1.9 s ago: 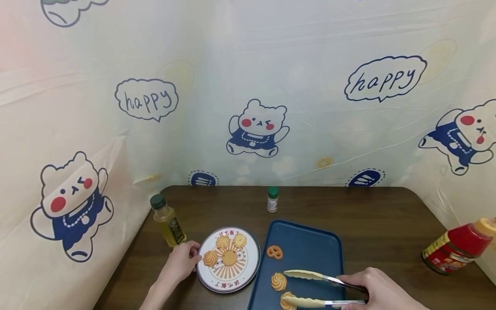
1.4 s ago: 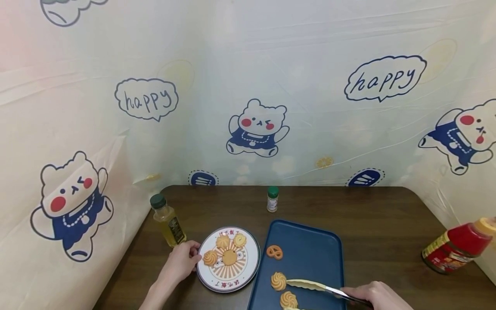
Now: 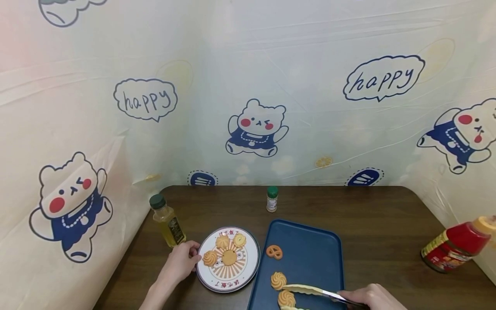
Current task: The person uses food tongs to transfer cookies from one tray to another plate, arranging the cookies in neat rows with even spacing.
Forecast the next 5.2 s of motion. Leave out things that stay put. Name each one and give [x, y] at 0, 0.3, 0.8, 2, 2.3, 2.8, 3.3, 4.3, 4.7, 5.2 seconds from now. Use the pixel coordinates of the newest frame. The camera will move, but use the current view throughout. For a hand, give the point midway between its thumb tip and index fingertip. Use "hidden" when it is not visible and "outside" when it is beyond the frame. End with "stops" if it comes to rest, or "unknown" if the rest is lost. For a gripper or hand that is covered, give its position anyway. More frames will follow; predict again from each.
metal tongs with cream tips: [322, 298] [319, 291] [310, 267] [280, 252] [278, 252] [275, 251] [273, 252] [282, 251] [300, 257] [308, 257]
swirl butter cookie: [287, 300] [280, 285] [274, 263] [250, 252] stops
right hand: [332, 306] [325, 296] [313, 272] [283, 256] [281, 256] [278, 255] [277, 256] [286, 255] [304, 261] [312, 263]

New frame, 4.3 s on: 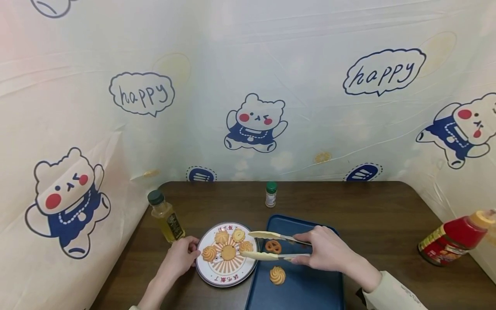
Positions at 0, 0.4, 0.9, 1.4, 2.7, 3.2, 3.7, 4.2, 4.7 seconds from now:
metal tongs with cream tips: [281, 246] [299, 252] [307, 252] [306, 253] [304, 253] [299, 250] [280, 251] [255, 262] [250, 267]
pretzel-shaped cookie: [273, 246] [273, 246] [273, 246] [273, 246] [272, 246] [265, 244] [246, 249] [224, 265] [218, 271]
right hand: [285, 251] [303, 257] [311, 258] [309, 258] [309, 258] [302, 256] [283, 256] [261, 265] [253, 272]

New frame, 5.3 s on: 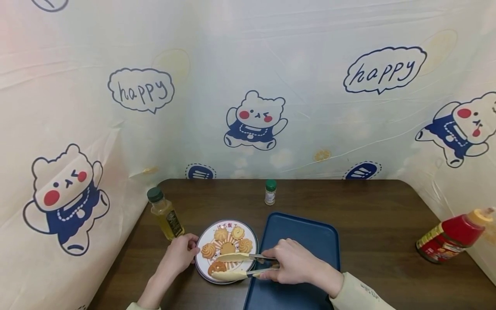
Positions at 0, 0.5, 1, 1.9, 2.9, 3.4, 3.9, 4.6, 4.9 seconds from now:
metal tongs with cream tips: [248, 266] [259, 261] [291, 266] [311, 277] [310, 278] [308, 270] [300, 265] [272, 260] [269, 263]
swirl butter cookie: [277, 273] [277, 273] [277, 273] [277, 273] [277, 273] [274, 264] [266, 259] [240, 257] [238, 260]
right hand: [251, 268] [265, 264] [297, 269] [317, 283] [316, 283] [314, 276] [305, 269] [277, 263] [274, 266]

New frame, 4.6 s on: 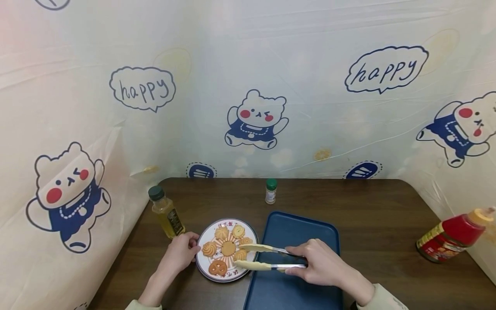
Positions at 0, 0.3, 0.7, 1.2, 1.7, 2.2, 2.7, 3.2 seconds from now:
metal tongs with cream tips: [272, 258] [269, 261] [269, 262] [269, 262] [269, 262] [275, 254] [303, 227] hidden
right hand: [277, 262] [274, 264] [274, 265] [274, 264] [274, 264] [281, 256] [307, 238] unknown

